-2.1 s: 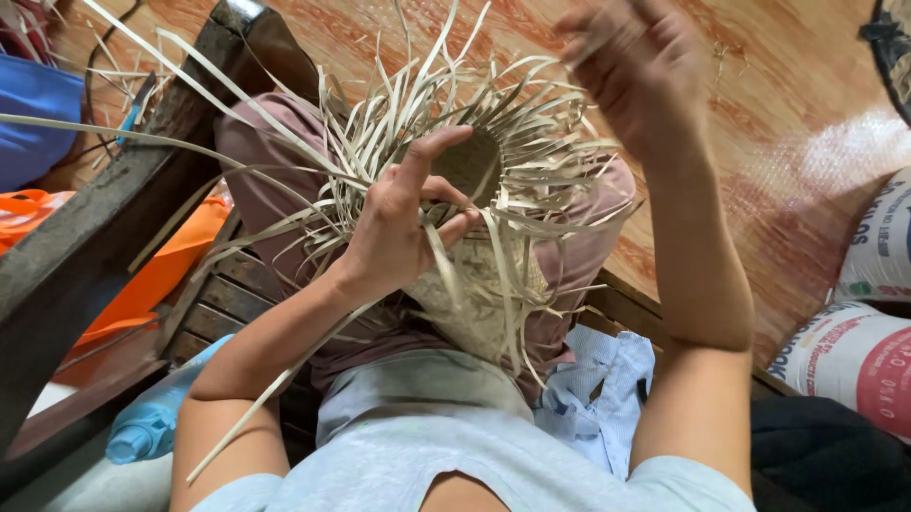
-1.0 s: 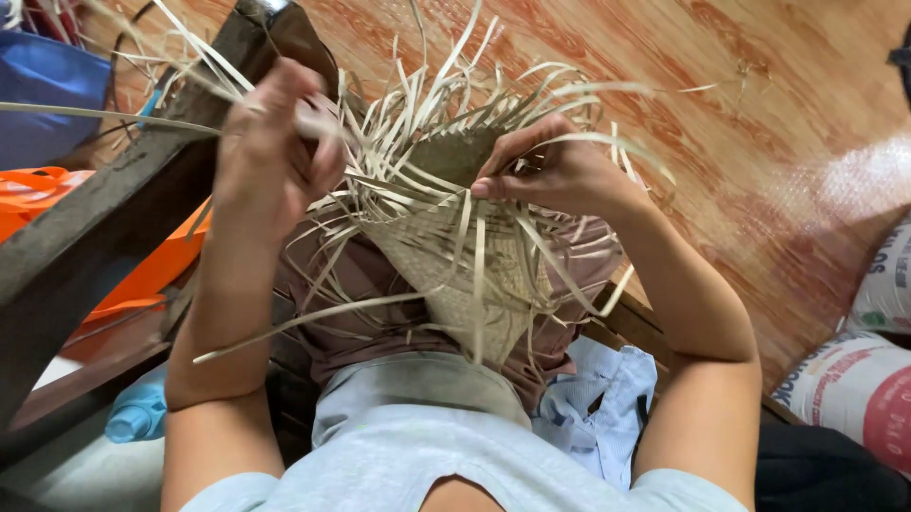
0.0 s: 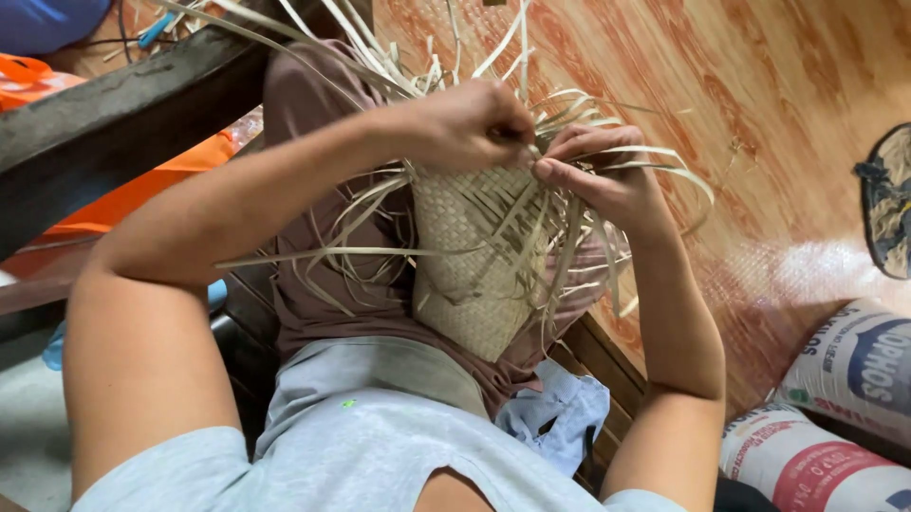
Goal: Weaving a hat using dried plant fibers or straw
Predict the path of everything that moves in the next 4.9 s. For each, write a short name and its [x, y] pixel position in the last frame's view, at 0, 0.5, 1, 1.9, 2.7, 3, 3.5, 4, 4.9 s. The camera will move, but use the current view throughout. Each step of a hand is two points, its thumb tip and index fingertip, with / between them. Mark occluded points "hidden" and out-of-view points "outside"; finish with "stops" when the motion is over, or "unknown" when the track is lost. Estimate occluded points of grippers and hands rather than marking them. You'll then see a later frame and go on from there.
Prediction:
partly woven straw hat: [480, 228] [495, 234] [544, 234] [500, 230] [536, 222] [537, 226] [536, 233] [537, 228] [525, 222]
left hand: [513, 161]/[511, 173] [548, 180]/[529, 157] [511, 139]/[515, 112] [490, 113]/[584, 43] [521, 192]/[519, 179] [538, 189]/[531, 170] [520, 185]/[508, 182] [522, 188]/[511, 194] [509, 197]/[502, 202]
right hand: [540, 176]/[542, 169] [552, 174]/[547, 159] [657, 192]/[658, 191] [555, 184]/[553, 184] [573, 198]/[551, 174] [545, 188]/[547, 182] [542, 179]/[543, 184] [522, 197]/[517, 182] [544, 221]/[558, 214]

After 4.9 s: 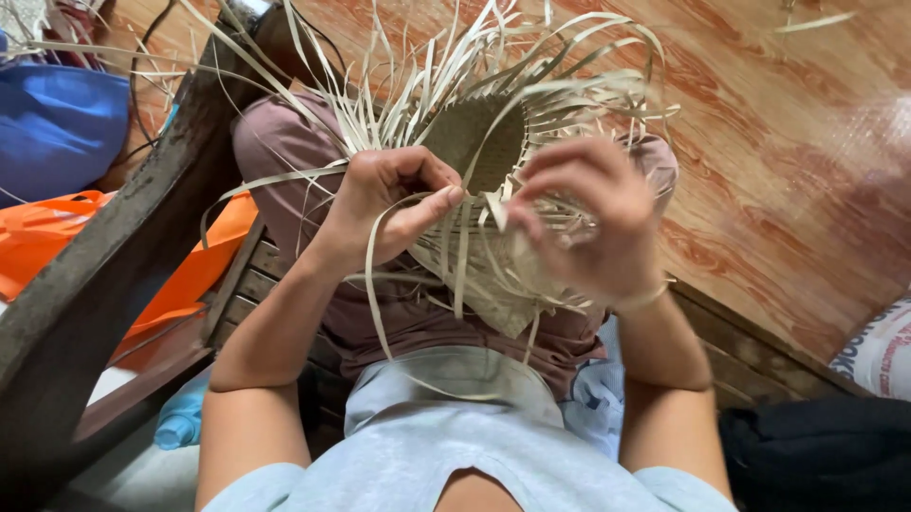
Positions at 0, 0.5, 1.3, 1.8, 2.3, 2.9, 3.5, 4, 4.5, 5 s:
left hand: [458, 194]/[454, 199] [464, 194]/[457, 203] [465, 191]/[459, 194] [464, 184]/[463, 193] [462, 175]/[461, 184] [466, 174]/[465, 183] [469, 188]/[467, 201] [463, 189]/[465, 199] [463, 202]/[459, 215] [458, 212]/[454, 215]
right hand: [505, 206]/[516, 194] [501, 216]/[497, 168] [490, 229]/[507, 237] [477, 247]/[497, 241] [501, 175]/[499, 160] [464, 223]/[467, 217] [489, 197]/[485, 193] [482, 200]/[480, 185] [479, 200]/[478, 197] [480, 210]/[478, 207]

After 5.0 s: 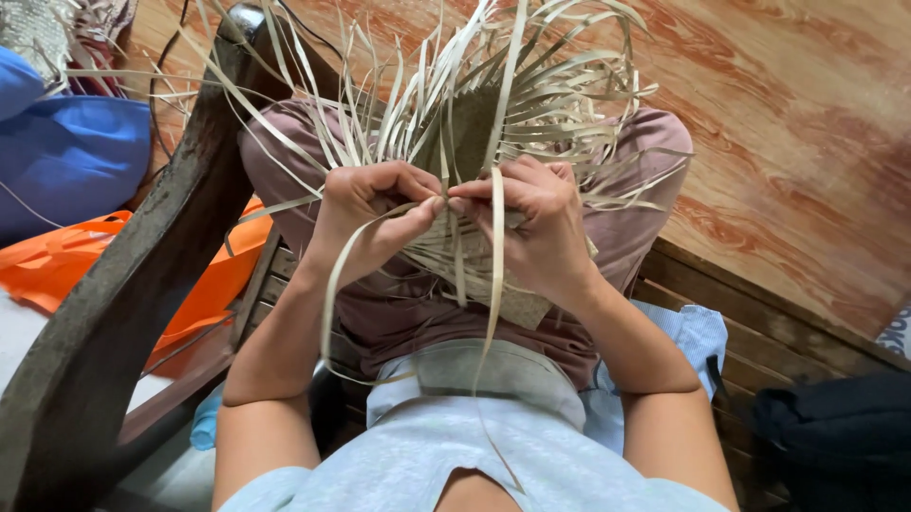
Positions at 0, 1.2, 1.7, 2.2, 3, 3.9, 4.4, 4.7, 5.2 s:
partly woven straw hat: [477, 206] [454, 205] [459, 206] [451, 207] [442, 206] stops
left hand: [437, 205]/[434, 208] [423, 212]/[430, 201] [422, 210]/[422, 174] [419, 205]/[426, 173] [417, 206]/[410, 164] [417, 206]/[401, 166] stops
right hand: [457, 202]/[454, 199] [457, 195]/[453, 198] [495, 193]/[493, 191] [438, 184]/[433, 172] [436, 223]/[441, 218] [439, 238]/[432, 220] [449, 238]/[444, 236] [450, 232]/[442, 225] [451, 242]/[441, 224]

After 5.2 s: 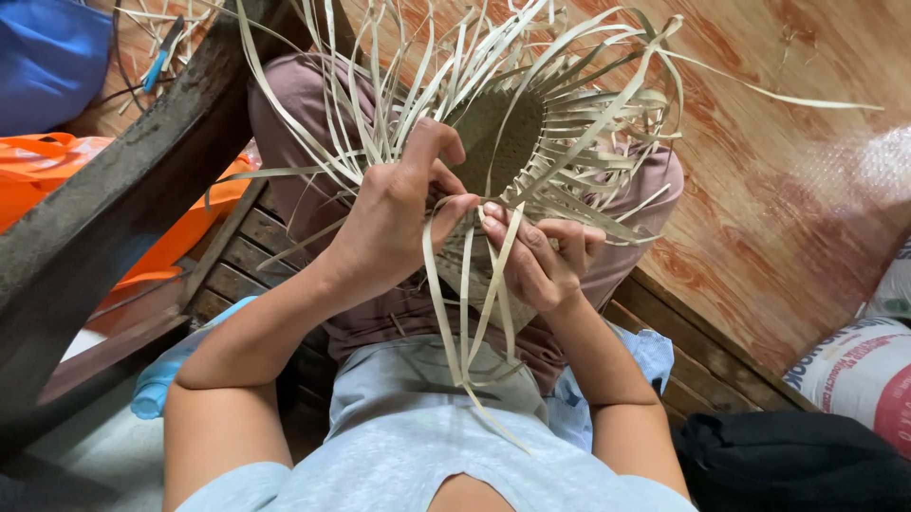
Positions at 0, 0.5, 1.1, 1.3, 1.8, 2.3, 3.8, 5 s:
left hand: [469, 194]/[458, 152] [469, 193]/[455, 151] [468, 198]/[483, 162] [473, 194]/[476, 151] [483, 193]/[489, 184] [492, 202]/[489, 183] [482, 189]/[487, 138] [481, 171]/[494, 155]
right hand: [495, 242]/[482, 221] [492, 240]/[479, 222] [502, 192]/[497, 184] [503, 185]/[495, 177] [503, 175]/[504, 175] [505, 178]/[502, 174] [513, 206]/[506, 198] [520, 206]/[552, 198]

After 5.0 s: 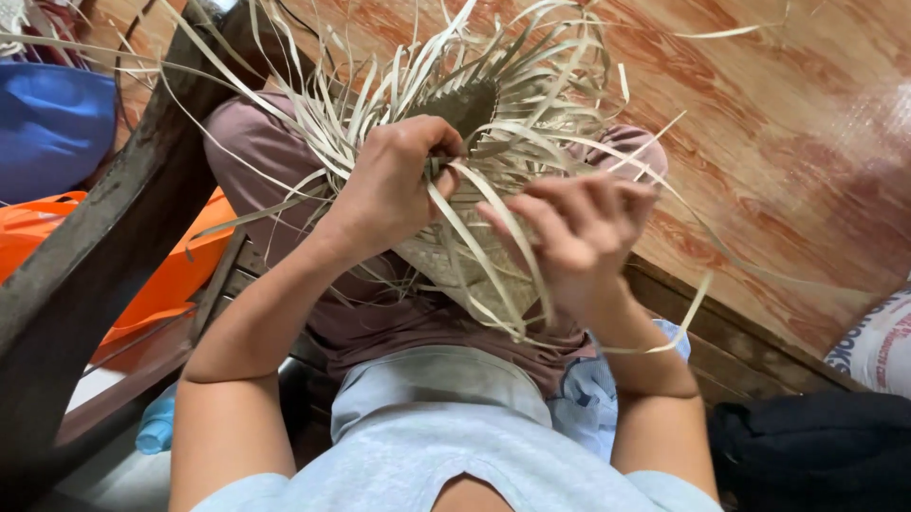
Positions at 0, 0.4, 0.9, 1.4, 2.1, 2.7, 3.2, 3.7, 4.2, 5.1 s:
left hand: [445, 173]/[455, 156] [474, 172]/[467, 175] [471, 170]/[474, 176] [452, 177]/[467, 175] [460, 170]/[466, 157] [467, 178]/[485, 161] [470, 174]/[484, 159] [446, 167]/[458, 123] [461, 176]/[457, 114] [256, 293]/[160, 324]
right hand: [482, 202]/[514, 190] [487, 195]/[484, 194] [507, 172]/[511, 178] [525, 173]/[519, 176] [643, 318]/[644, 310] [492, 177]/[501, 189] [476, 198]/[481, 195] [518, 281]/[480, 237] [696, 119]/[718, 89] [468, 171]/[469, 171]

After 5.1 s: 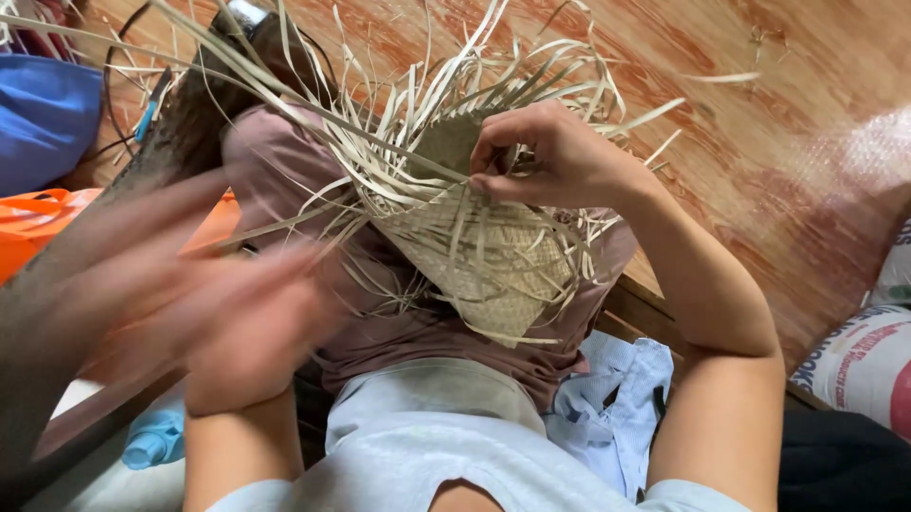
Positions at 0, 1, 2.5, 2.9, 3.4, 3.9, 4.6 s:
left hand: [270, 296]/[182, 322] [483, 196]/[481, 177] [444, 189]/[433, 205] [445, 194]/[449, 180] [449, 195]/[462, 193] [442, 187]/[437, 168] [446, 186]/[450, 165]
right hand: [477, 184]/[477, 184] [502, 196]/[518, 197] [446, 220]/[452, 219] [473, 203]/[474, 206] [465, 200]/[469, 198] [497, 194]/[501, 189] [461, 183]/[464, 178]

